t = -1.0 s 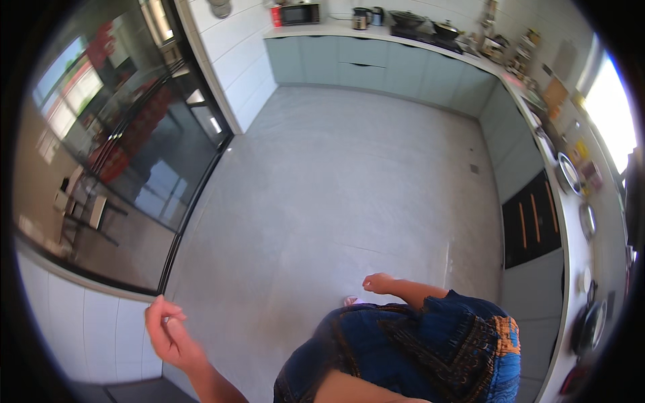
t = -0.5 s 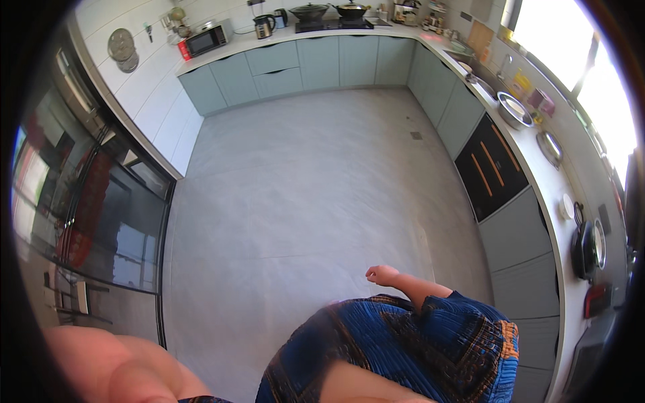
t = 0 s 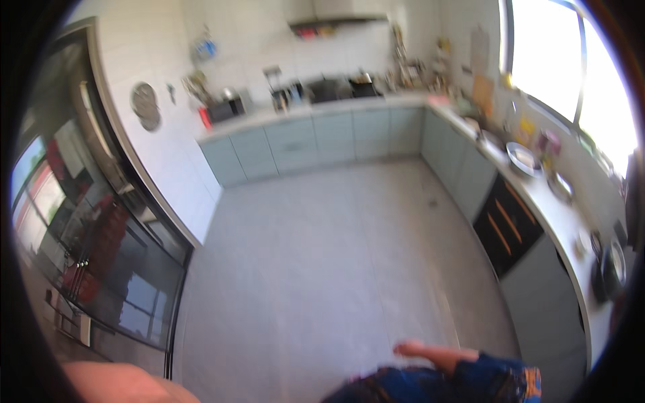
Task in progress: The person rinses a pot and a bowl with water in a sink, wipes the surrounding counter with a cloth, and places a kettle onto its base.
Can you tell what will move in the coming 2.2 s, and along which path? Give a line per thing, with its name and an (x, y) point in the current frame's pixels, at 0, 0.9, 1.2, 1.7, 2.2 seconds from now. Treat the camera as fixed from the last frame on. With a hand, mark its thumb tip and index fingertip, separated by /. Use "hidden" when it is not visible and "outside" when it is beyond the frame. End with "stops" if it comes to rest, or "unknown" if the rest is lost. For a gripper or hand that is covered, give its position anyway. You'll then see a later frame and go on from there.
right hand: (393, 355)/(392, 352) (371, 348)/(369, 346) (373, 353)/(373, 352) (317, 368)/(317, 366) outside

